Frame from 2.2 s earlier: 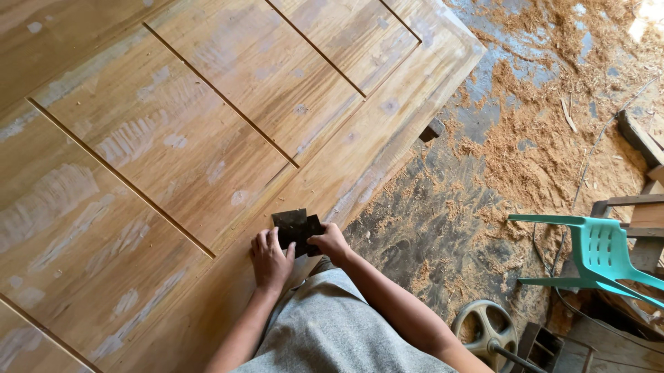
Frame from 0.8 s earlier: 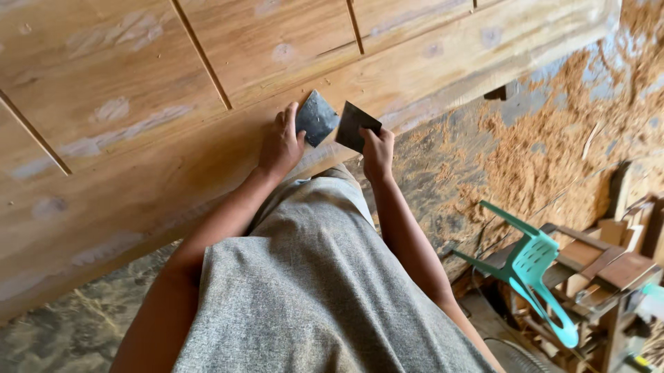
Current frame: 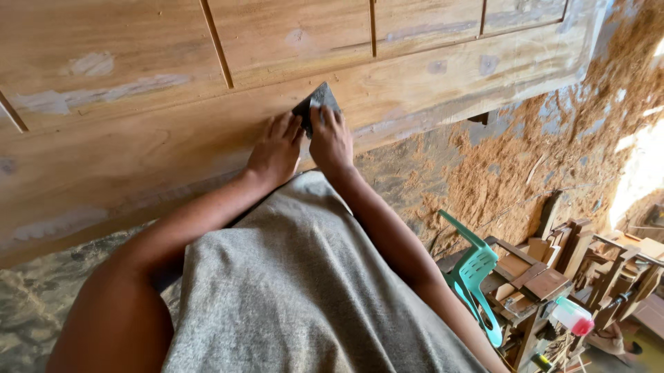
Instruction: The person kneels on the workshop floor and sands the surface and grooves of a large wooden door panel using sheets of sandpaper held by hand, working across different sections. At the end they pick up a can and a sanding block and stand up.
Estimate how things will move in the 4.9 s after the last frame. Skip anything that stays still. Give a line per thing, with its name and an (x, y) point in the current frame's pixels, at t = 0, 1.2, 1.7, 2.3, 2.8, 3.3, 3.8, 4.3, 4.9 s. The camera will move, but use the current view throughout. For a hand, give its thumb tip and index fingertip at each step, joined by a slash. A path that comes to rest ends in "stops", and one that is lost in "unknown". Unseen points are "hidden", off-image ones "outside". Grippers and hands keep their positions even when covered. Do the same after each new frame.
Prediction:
dark metal scraper blade: (316, 104) (318, 101) (309, 95) (310, 93) (310, 88) (308, 91) (310, 95) (320, 104) (312, 108)
dark metal scraper blade: (314, 110) (314, 113) (315, 107) (317, 100) (317, 101) (317, 103) (317, 104) (319, 125) hidden
left hand: (296, 151)/(300, 125) (296, 148)/(299, 126) (298, 142)/(295, 131) (296, 138)/(290, 135) (309, 130)/(302, 125) (306, 139)/(303, 134) (300, 138)/(296, 133) (305, 145)/(300, 139) (305, 143)/(299, 127)
right hand: (316, 133)/(312, 113) (318, 119)/(315, 101) (322, 105)/(315, 88) (318, 109)/(314, 96) (319, 103)/(321, 95) (321, 114)/(320, 103) (321, 127)/(314, 105) (327, 141)/(320, 121) (333, 130)/(326, 115)

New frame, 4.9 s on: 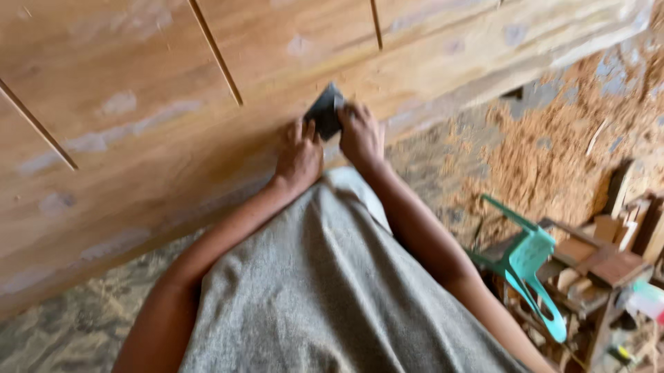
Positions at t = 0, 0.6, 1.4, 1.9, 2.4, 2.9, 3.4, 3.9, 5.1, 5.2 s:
dark metal scraper blade: (324, 110) (330, 104) (323, 96) (328, 100) (317, 113) (324, 102) (320, 113) (321, 105) stops
dark metal scraper blade: hidden hidden (322, 104) (322, 111) (323, 94) (326, 107) (328, 85) (332, 100) (321, 134) (320, 131)
left hand: (320, 146)/(313, 130) (325, 133)/(321, 124) (317, 142)/(311, 123) (317, 147)/(315, 126) (317, 151)/(316, 127) (317, 148)/(315, 125) (319, 149)/(316, 130) (319, 148)/(313, 127) (307, 137)/(309, 131) (307, 134)/(310, 127)
right hand: (346, 129)/(337, 116) (342, 143)/(328, 128) (330, 115)/(320, 100) (333, 127)/(324, 111) (331, 118)/(325, 109) (332, 111)/(326, 102) (337, 107)/(332, 100) (337, 74)/(336, 71) (329, 157)/(324, 142) (326, 154)/(323, 141)

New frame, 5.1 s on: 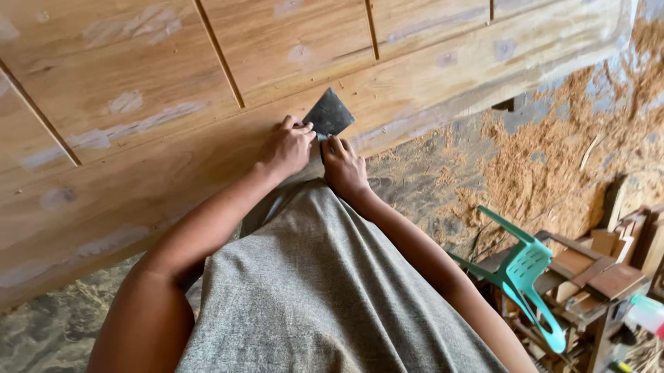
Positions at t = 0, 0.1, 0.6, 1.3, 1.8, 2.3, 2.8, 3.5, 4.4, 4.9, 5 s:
dark metal scraper blade: (328, 113) (329, 113) (330, 113) (332, 108) (330, 112) (332, 106) (327, 97) (320, 104) (331, 106) (331, 102) (331, 100)
dark metal scraper blade: (324, 141) (322, 138) (318, 136) (308, 117) (311, 134) (312, 112) (312, 107) (319, 101) (369, 134) stops
left hand: (309, 143)/(311, 137) (310, 140)/(312, 134) (302, 136)/(307, 126) (289, 134)/(290, 132) (302, 135)/(299, 133) (301, 142)/(302, 134) (299, 141)/(302, 122) (302, 143)/(303, 123) (317, 125)/(317, 93) (314, 118)/(318, 87) (312, 119)/(318, 87)
right hand: (331, 164)/(326, 149) (328, 161)/(325, 148) (325, 156)/(319, 144) (319, 140)/(314, 130) (319, 140)/(316, 134) (319, 135)/(318, 127) (320, 120)/(316, 108) (325, 114)/(322, 107) (367, 138)/(369, 133) stops

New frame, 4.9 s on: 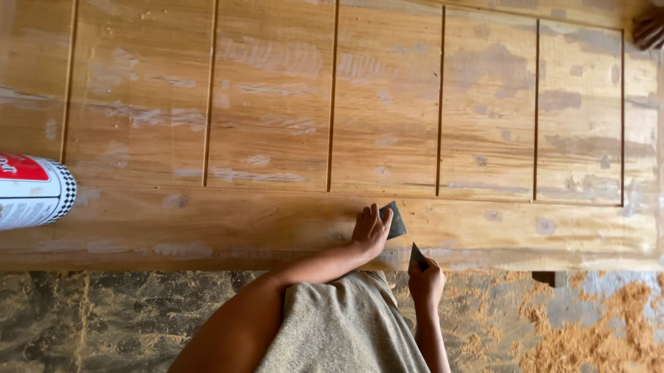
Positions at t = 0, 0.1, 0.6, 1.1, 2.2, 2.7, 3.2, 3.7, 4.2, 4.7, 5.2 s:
dark metal scraper blade: (392, 221) (393, 219) (394, 218) (393, 217) (390, 211) (391, 211) (390, 206) (397, 234) (389, 220) (386, 231) (374, 230)
dark metal scraper blade: (418, 258) (418, 260) (417, 257) (416, 262) (415, 267) (414, 266) (412, 268) (418, 261) (420, 254) (381, 241) (387, 221)
left hand: (374, 228)/(386, 207) (373, 228)/(386, 207) (375, 227)/(390, 205) (376, 230)/(389, 208) (371, 212)/(384, 191) (369, 216)/(382, 196) (368, 211)/(380, 192) (384, 236)/(392, 228) (377, 236)/(390, 220) (357, 277)/(368, 245) (359, 276)/(366, 248)
right hand: (415, 261)/(419, 256) (416, 261)/(420, 257) (417, 260)/(421, 255) (416, 266)/(420, 263) (416, 271)/(418, 267) (415, 270)/(417, 266) (413, 271)/(417, 266) (417, 259)/(425, 254) (421, 256)/(425, 250) (386, 259)/(384, 243) (380, 243)/(383, 226)

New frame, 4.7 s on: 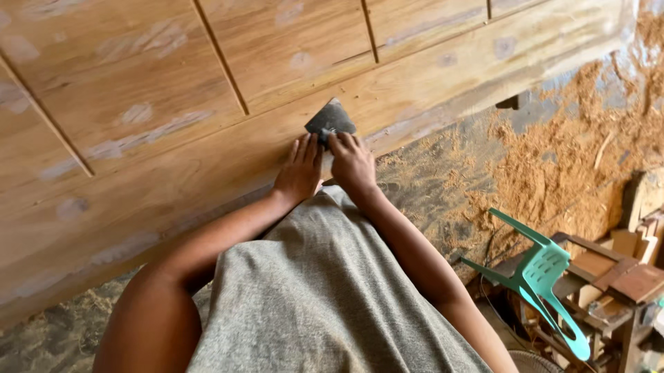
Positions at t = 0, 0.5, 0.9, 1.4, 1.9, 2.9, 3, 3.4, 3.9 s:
dark metal scraper blade: (331, 120) (318, 125) (320, 124) (330, 122) (320, 130) (321, 130) (326, 122) stops
dark metal scraper blade: (328, 137) (325, 111) (332, 112) (330, 133) (330, 106) (331, 107) (333, 121) (337, 112) (336, 116)
left hand: (321, 181)/(319, 144) (321, 180)/(317, 149) (322, 170)/(321, 146) (322, 166)/(320, 145) (324, 166)/(320, 145) (324, 166)/(319, 144) (324, 165)/(322, 143) stops
right hand: (340, 154)/(332, 137) (327, 139)/(323, 118) (332, 138)/(327, 117) (341, 136)/(332, 124) (337, 130)/(334, 123) (338, 128)/(335, 119) (340, 130)/(335, 118) (344, 130)/(340, 122) (344, 129)/(340, 123)

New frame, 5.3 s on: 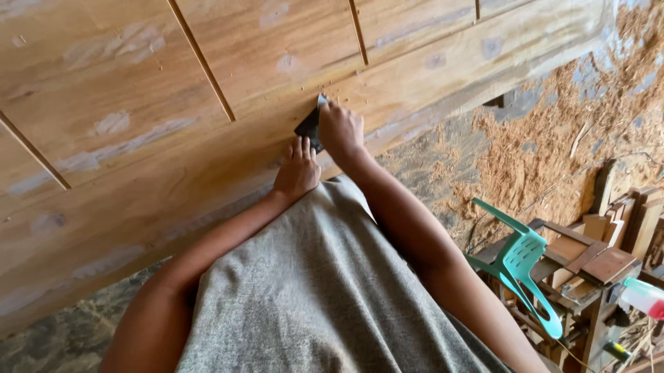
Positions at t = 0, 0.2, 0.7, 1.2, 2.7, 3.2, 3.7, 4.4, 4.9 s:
dark metal scraper blade: (310, 125) (314, 122) (322, 126) (319, 125) (368, 156) (315, 129) (263, 143) (335, 117) (332, 123)
dark metal scraper blade: (323, 102) (325, 122) (373, 133) (372, 162) (402, 141) (389, 155) (329, 90) (343, 174) (364, 147)
left hand: (316, 162)/(308, 145) (314, 164)/(309, 143) (321, 150)/(308, 119) (313, 150)/(299, 114) (367, 138)/(365, 135) (306, 115)/(311, 113) (251, 127)/(258, 123) (325, 117)/(326, 103) (322, 116)/(319, 95)
right hand: (326, 120)/(326, 115) (327, 126)/(325, 117) (373, 132)/(375, 123) (373, 160)/(373, 155) (416, 126)/(404, 130) (387, 148)/(395, 142) (342, 96)/(325, 87) (355, 167)/(346, 154) (368, 152)/(354, 145)

